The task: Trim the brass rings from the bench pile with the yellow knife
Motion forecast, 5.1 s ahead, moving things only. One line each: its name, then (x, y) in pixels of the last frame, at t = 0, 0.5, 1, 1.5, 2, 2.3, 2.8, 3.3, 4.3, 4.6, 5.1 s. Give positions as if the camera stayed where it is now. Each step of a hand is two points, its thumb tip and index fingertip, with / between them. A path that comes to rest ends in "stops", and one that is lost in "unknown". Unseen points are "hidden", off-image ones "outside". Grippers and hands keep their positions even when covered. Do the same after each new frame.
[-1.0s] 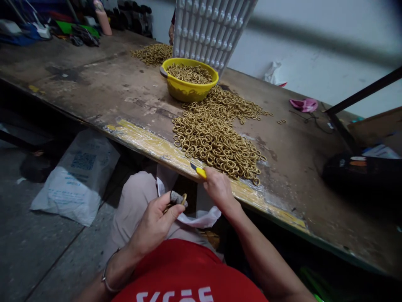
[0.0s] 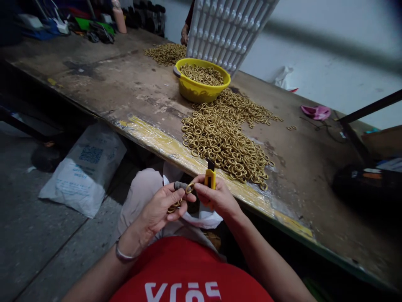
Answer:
yellow utility knife: (210, 178) (201, 201) (204, 167) (199, 168) (209, 192) (202, 201) (199, 169) (195, 154) (202, 204) (202, 189) (200, 155)
bunch of brass rings: (175, 206) (173, 202) (172, 199) (171, 197) (181, 214) (180, 211) (178, 206) (174, 200) (177, 202) (179, 200) (179, 198)
brass ring: (190, 188) (194, 191) (199, 201) hidden hidden hidden hidden hidden hidden hidden hidden
left hand: (187, 190)/(190, 192) (194, 196)/(190, 203) (201, 207)/(197, 215) (181, 182)/(180, 184) (197, 201)/(194, 202) (198, 198)/(192, 200) (191, 192)/(189, 200) (183, 187)/(182, 191) (194, 199)/(190, 202) (194, 202)/(190, 205) (188, 191)/(187, 192)
right hand: (194, 185)/(192, 188) (206, 203)/(198, 199) (211, 173)/(206, 168) (196, 172)/(196, 175) (201, 195)/(200, 201) (208, 204)/(200, 200) (208, 172)/(203, 168) (200, 159)/(199, 160) (208, 208)/(203, 206) (213, 193)/(209, 192) (208, 155)/(205, 155)

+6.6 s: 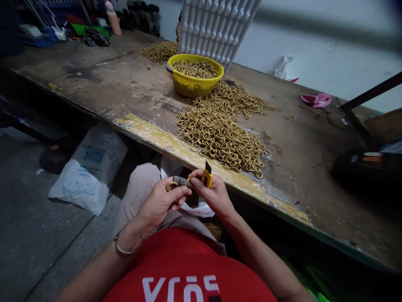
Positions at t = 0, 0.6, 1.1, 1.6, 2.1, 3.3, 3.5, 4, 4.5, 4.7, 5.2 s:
yellow utility knife: (207, 177) (197, 192) (214, 167) (207, 176) (205, 182) (206, 175) (202, 182) (204, 185) (209, 186) stops
bunch of brass rings: (173, 186) (171, 186) (170, 190) (169, 196) (166, 185) (167, 203) (167, 201) (165, 201) (164, 198) (161, 194) (169, 196)
brass ring: hidden hidden hidden (187, 179) (184, 187) (188, 198) (184, 194) (186, 198) (186, 196) (186, 192) (187, 193)
left hand: (190, 187)/(188, 190) (188, 186)/(182, 190) (184, 190)/(179, 196) (186, 199)/(186, 197) (180, 184)/(177, 191) (185, 209)/(180, 216) (185, 202)/(177, 210) (184, 205)/(181, 203) (183, 201)/(180, 199) (177, 190)/(177, 195) (187, 194)/(188, 203)
right hand: (192, 180)/(190, 181) (202, 193)/(193, 187) (218, 175)/(214, 176) (191, 182)/(190, 183) (188, 186)/(187, 190) (194, 180)/(190, 183) (184, 189)/(182, 192) (186, 196)/(189, 199) (189, 192)/(188, 196) (191, 190)/(189, 194) (190, 190)/(187, 193)

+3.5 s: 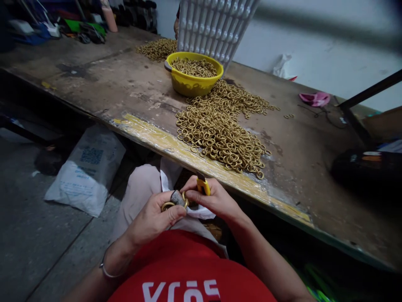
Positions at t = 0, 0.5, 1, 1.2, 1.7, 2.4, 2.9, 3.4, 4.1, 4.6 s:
yellow utility knife: (203, 185) (205, 189) (210, 189) (211, 189) (210, 189) (198, 200) (201, 162) (191, 156) (212, 186) (200, 192)
bunch of brass rings: (167, 206) (166, 205) (165, 202) (161, 198) (170, 200) (173, 199) (180, 191) (187, 189) hidden hidden
brass ring: (185, 199) (187, 202) (187, 200) (187, 196) (188, 196) (189, 191) (188, 183) hidden hidden hidden
left hand: (186, 207)/(178, 215) (185, 209)/(182, 208) (184, 205)/(181, 203) (178, 194)/(178, 199) (188, 198)/(189, 207) (189, 197)/(187, 201) (189, 190)/(185, 193) (188, 190)/(188, 188) (196, 190)/(196, 194) (192, 189)/(193, 191)
right hand: (186, 194)/(183, 196) (187, 201)/(190, 203) (190, 197)/(190, 200) (192, 194)/(190, 198) (191, 194)/(188, 196) (205, 202)/(195, 194) (209, 167)/(204, 164) (194, 160)/(194, 160) (201, 186)/(198, 190) (208, 196)/(199, 189)

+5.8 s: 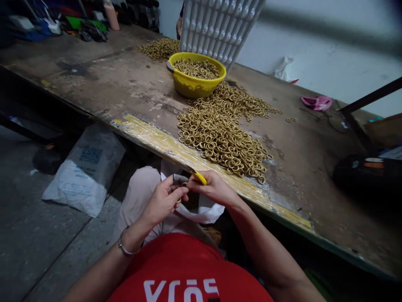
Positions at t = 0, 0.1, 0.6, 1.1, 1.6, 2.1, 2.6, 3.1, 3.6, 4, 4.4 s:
yellow utility knife: (200, 178) (201, 180) (212, 191) (196, 194) (188, 142) (195, 166) (196, 192) (200, 160) (186, 139) (198, 167) (209, 182)
brass ring: (185, 183) (183, 188) (191, 196) (187, 188) hidden hidden hidden hidden hidden hidden hidden
brass ring: hidden hidden hidden hidden hidden (183, 171) (187, 185) (190, 195) hidden hidden hidden
brass ring: hidden hidden hidden hidden hidden hidden hidden hidden hidden (185, 183) (190, 192)
bunch of brass rings: hidden hidden hidden (180, 208) (174, 197) (170, 193) (172, 197) (174, 202) (172, 200) (171, 192) (172, 196)
left hand: (188, 187)/(184, 186) (188, 188)/(183, 190) (193, 203)/(190, 202) (190, 199)/(184, 204) (185, 181)/(182, 191) (179, 174)/(179, 178) (189, 192)/(185, 195) (190, 199)/(185, 207) (182, 186)/(182, 190) (187, 188)/(184, 186) (190, 197)/(190, 198)
right hand: (187, 185)/(191, 190) (186, 190)/(189, 195) (196, 197)/(192, 198) (207, 192)/(201, 189) (195, 146)/(192, 144) (189, 168)/(190, 172) (200, 193)/(195, 193) (206, 164)/(203, 164) (191, 142)/(190, 141) (182, 175)/(186, 182) (194, 188)/(193, 195)

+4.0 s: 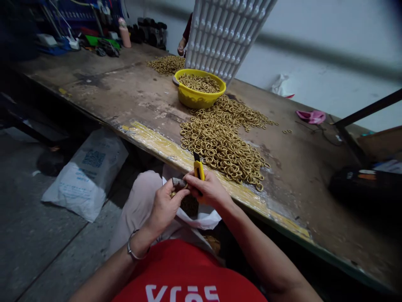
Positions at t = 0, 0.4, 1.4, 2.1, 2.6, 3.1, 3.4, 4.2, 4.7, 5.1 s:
yellow utility knife: (199, 170) (210, 185) (212, 178) (193, 144) (192, 144) (198, 146) (206, 145) (204, 175) (202, 194) (197, 199)
brass ring: (187, 185) (191, 194) (193, 203) hidden hidden hidden hidden hidden hidden hidden
bunch of brass rings: (173, 194) (174, 198) (176, 210) (176, 208) (177, 214) (176, 213) (175, 209) hidden hidden hidden
left hand: (189, 190)/(186, 188) (191, 199)/(191, 200) (195, 206)/(191, 213) (187, 195)/(188, 193) (191, 198)/(191, 202) (189, 198)/(187, 201) (188, 195)/(185, 198) (188, 182)/(185, 187) (187, 192)/(185, 197) (190, 198)/(186, 201)
right hand: (185, 177)/(188, 184) (196, 190)/(194, 196) (219, 186)/(212, 183) (200, 145)/(200, 146) (200, 144)/(199, 146) (202, 151)/(204, 151) (206, 148)/(208, 154) (192, 184)/(195, 189) (198, 195)/(193, 198) (201, 200)/(194, 198)

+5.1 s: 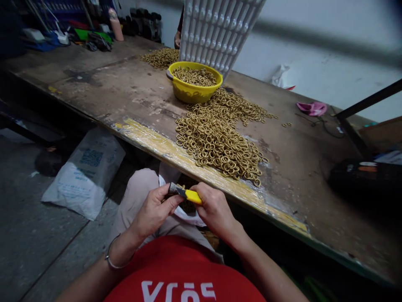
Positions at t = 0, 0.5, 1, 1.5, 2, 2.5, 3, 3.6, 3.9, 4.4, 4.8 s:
yellow utility knife: (192, 196) (200, 176) (205, 183) (203, 195) (193, 197) (202, 166) (204, 171) (197, 199) (195, 197) (201, 156) (210, 157)
brass ring: (183, 187) (180, 207) hidden hidden hidden hidden hidden hidden hidden hidden hidden
brass ring: hidden hidden (183, 190) (182, 194) (181, 200) hidden hidden hidden hidden hidden hidden
brass ring: hidden hidden hidden hidden hidden hidden (190, 183) (187, 193) (188, 192) (179, 195) hidden
bunch of brass rings: hidden hidden (160, 201) (168, 198) (167, 201) hidden hidden hidden hidden hidden hidden
left hand: (183, 196)/(180, 200) (177, 210)/(174, 218) (177, 198)/(173, 200) (182, 199)/(179, 203) (181, 211)/(176, 216) (186, 204)/(185, 189) (185, 191)/(187, 185) (187, 197)/(185, 201) (185, 197)/(185, 204) (179, 196)/(177, 200) (178, 186)/(178, 193)
right hand: (196, 198)/(189, 196) (198, 184)/(196, 187) (187, 188)/(186, 191) (187, 197)/(183, 197) (204, 193)/(196, 190) (211, 169)/(206, 165) (191, 176)/(198, 186) (198, 202)/(197, 207) (197, 197)/(195, 198) (210, 161)/(206, 159) (200, 158)/(204, 165)

